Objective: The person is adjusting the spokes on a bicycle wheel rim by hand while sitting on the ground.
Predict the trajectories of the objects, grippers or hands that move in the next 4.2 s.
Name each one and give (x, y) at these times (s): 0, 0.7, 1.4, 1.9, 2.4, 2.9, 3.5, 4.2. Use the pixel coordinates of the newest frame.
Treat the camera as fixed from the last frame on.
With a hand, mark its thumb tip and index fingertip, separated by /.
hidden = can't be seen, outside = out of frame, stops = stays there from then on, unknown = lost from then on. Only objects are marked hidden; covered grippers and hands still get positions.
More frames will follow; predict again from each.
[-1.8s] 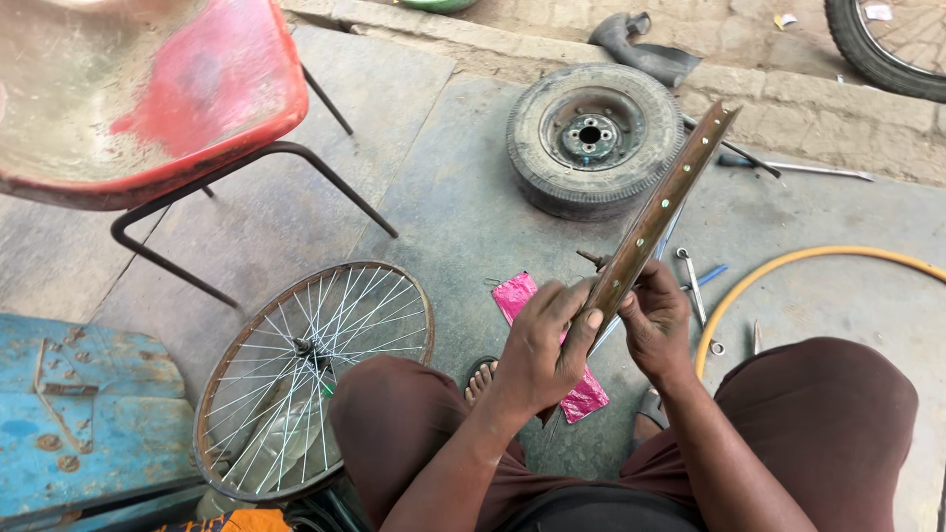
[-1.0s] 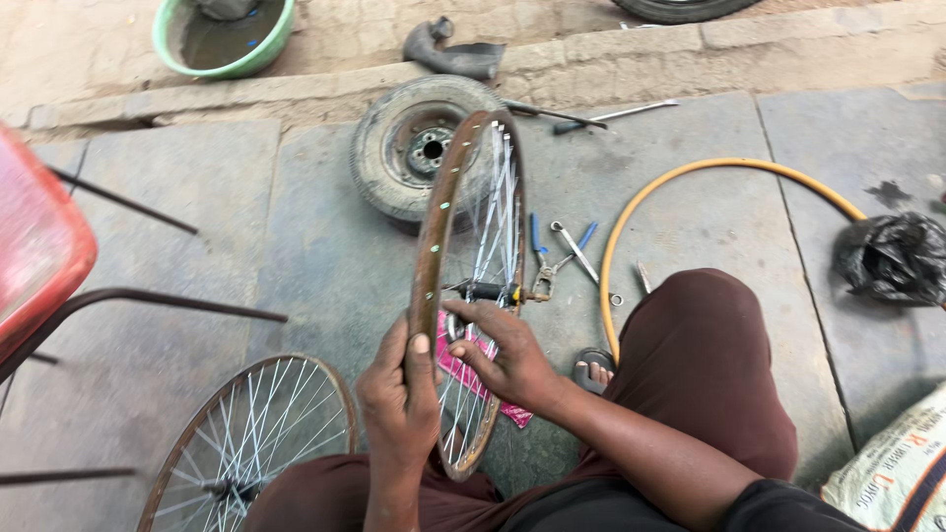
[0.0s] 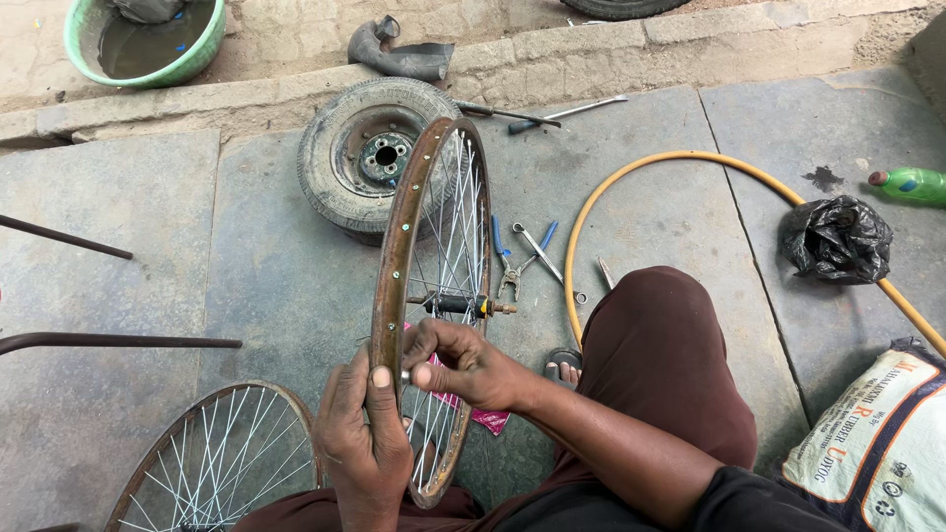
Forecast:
rusty spoked bicycle wheel: (438, 304) (456, 289) (429, 324) (427, 330) (419, 337) (420, 331) (436, 325) (430, 322)
round metal spoke wrench: (406, 374) (464, 304) hidden hidden hidden hidden (413, 363) (429, 361)
left hand: (379, 370)/(378, 340) (436, 367)/(423, 327) (400, 383)/(387, 347) (390, 387)/(376, 348) (372, 391)/(378, 367) (377, 394)/(382, 373) (382, 385)/(389, 365) (378, 374)/(366, 345)
right hand: (415, 376)/(424, 375) (437, 309)/(457, 292) (426, 337)/(412, 324) (429, 294)/(417, 305) (405, 372)/(404, 335) (411, 337)/(405, 360) (412, 383)/(423, 364) (437, 349)/(432, 337)

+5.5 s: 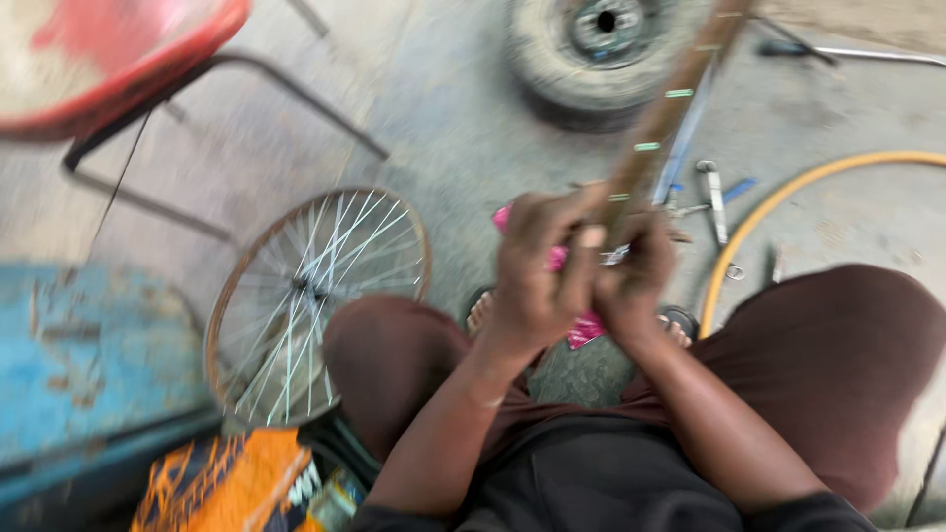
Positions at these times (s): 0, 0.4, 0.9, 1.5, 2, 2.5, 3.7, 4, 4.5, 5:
rusty spoked bicycle wheel: (650, 163) (607, 186) (597, 186) (629, 191) (621, 195) (613, 199) (662, 174) (626, 200) (647, 196) (640, 191)
round metal spoke wrench: (613, 256) (614, 246) (615, 233) (616, 217) (584, 234) (556, 246) (608, 212) (622, 203) (586, 231) (567, 239)
left hand: (591, 232)/(593, 194) (577, 236)/(574, 202) (572, 230)/(554, 196) (584, 240)/(580, 245) (553, 233)/(554, 222) (548, 236)/(549, 206) (597, 237)/(599, 202) (565, 228)/(569, 194) (562, 216)/(563, 185) (555, 219)/(559, 191)
right hand: (582, 231)/(614, 233) (621, 254)/(602, 241) (580, 229)/(594, 214) (599, 232)/(609, 205) (579, 254)/(588, 220) (575, 225)/(545, 218) (600, 220)/(629, 169) (589, 223)/(632, 174) (581, 259)/(572, 213) (590, 239)/(558, 225)

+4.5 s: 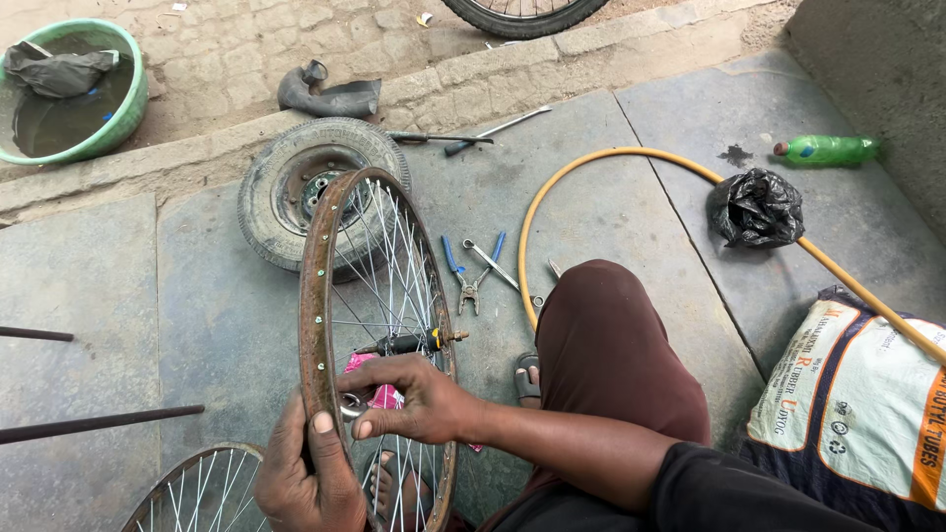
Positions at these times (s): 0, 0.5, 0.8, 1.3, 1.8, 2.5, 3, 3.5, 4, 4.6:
rusty spoked bicycle wheel: (381, 347) (371, 349) (367, 353) (363, 361) (365, 371) (331, 395) (338, 403) (330, 403) (336, 400) (326, 407)
round metal spoke wrench: (352, 403) (338, 422) (336, 420) (345, 392) (369, 365) hidden hidden hidden hidden (344, 408)
left hand: (314, 414)/(305, 381) (305, 423)/(301, 391) (309, 428)/(302, 395) (317, 421)/(304, 386) (335, 422)/(341, 415) (298, 443)/(300, 419) (303, 455)/(293, 423) (289, 455)/(284, 421) (314, 449)/(295, 412) (302, 450)/(277, 411)
right hand: (359, 434)/(334, 393) (353, 414)/(328, 411) (343, 427)/(330, 435) (336, 423)/(344, 394) (370, 370)/(368, 347) (356, 424)/(321, 419) (353, 401)/(325, 424) (348, 440)/(344, 426) (347, 441)/(350, 421) (351, 437)/(355, 394)

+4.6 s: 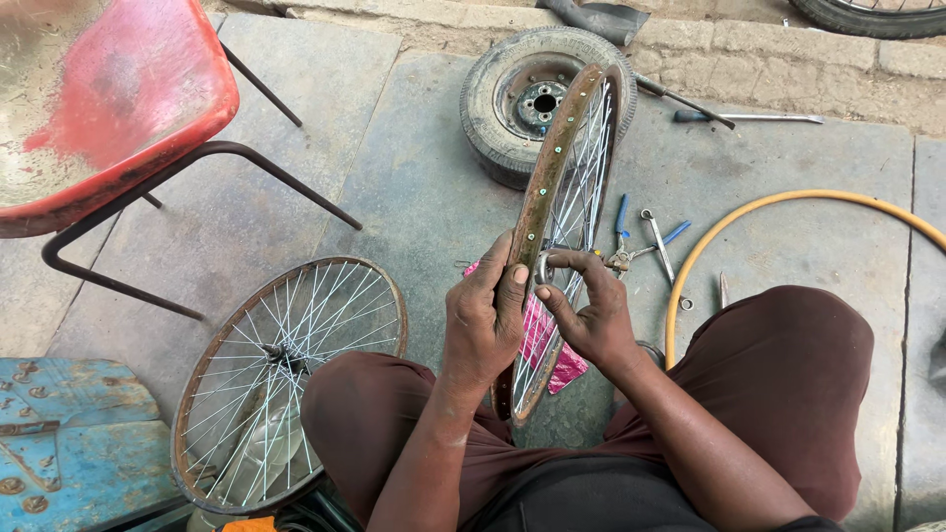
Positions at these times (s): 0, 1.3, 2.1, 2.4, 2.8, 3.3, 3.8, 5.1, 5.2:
rusty spoked bicycle wheel: (556, 248) (571, 235) (571, 238) (576, 238) (575, 243) (569, 238) (577, 242) (591, 248) (589, 244)
left hand: (524, 270)/(516, 232) (525, 254)/(522, 224) (533, 269)/(537, 263) (538, 273)/(539, 234) (531, 282)/(534, 243) (510, 271)/(512, 236) (499, 271)/(507, 232) (515, 277)/(518, 246) (517, 277)/(521, 248)
right hand: (537, 292)/(556, 261) (537, 292)/(533, 272) (594, 254)/(608, 220) (554, 289)/(556, 260) (562, 282)/(568, 265) (548, 267)/(552, 258) (536, 283)/(520, 256) (543, 273)/(518, 261) (539, 265)/(518, 269)

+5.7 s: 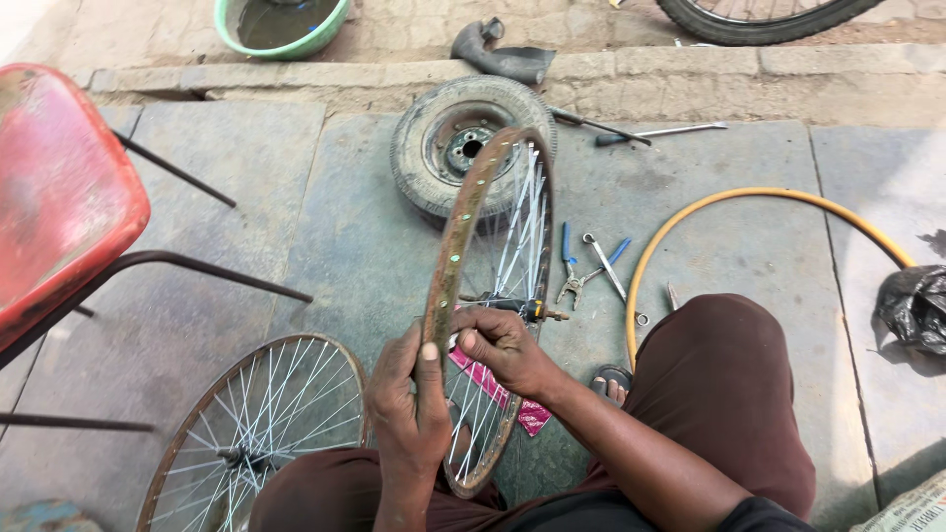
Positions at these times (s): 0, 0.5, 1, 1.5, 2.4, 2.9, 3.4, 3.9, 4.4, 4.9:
rusty spoked bicycle wheel: (488, 307) (492, 306) (503, 308) (486, 322) (481, 331) (477, 323) (479, 327) (485, 327) (482, 332) (477, 333)
round metal spoke wrench: (455, 340) (463, 332) (491, 323) (484, 343) (472, 356) (470, 351) (474, 344) (469, 353) (463, 363) (456, 368)
left hand: (427, 348)/(425, 321) (438, 344)/(432, 318) (464, 344)/(468, 317) (446, 353)/(446, 317) (429, 351)/(429, 317) (426, 349)/(425, 314) (432, 350)/(431, 315) (434, 352)/(430, 315) stops
right hand: (462, 341)/(443, 338) (447, 350)/(479, 323) (493, 335)/(500, 312) (501, 340)/(487, 321) (474, 352)/(466, 338) (480, 342)/(477, 333) (475, 329)/(474, 329) (463, 354)/(437, 359) (439, 377)/(437, 347) (455, 365)/(448, 366)

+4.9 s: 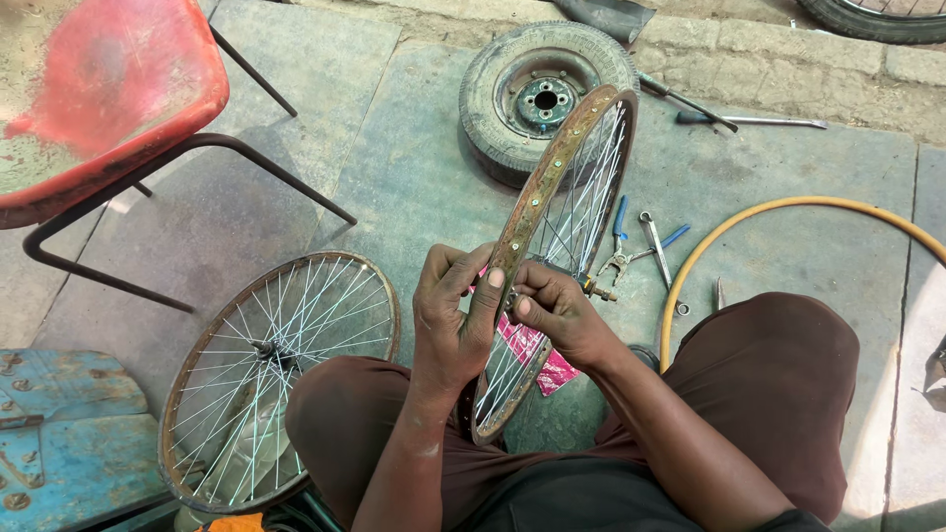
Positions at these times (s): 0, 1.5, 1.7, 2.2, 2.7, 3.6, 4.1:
rusty spoked bicycle wheel: (550, 266) (580, 252) (581, 255) (575, 259) (566, 257) (554, 266) (545, 266)
round metal spoke wrench: (511, 301) (581, 237) (576, 238) (566, 247) hidden hidden hidden
left hand: (498, 272)/(498, 245) (533, 274)/(538, 247) (530, 276)/(537, 247) (524, 276)/(530, 247) (519, 271)/(526, 245) (524, 278)/(530, 250) (520, 283)/(517, 252)
right hand: (513, 297)/(502, 299) (576, 251)/(583, 227) (567, 250)/(581, 224) (533, 254)/(541, 242) (557, 249)/(539, 234) (583, 226)/(559, 240) (540, 294)/(554, 261)

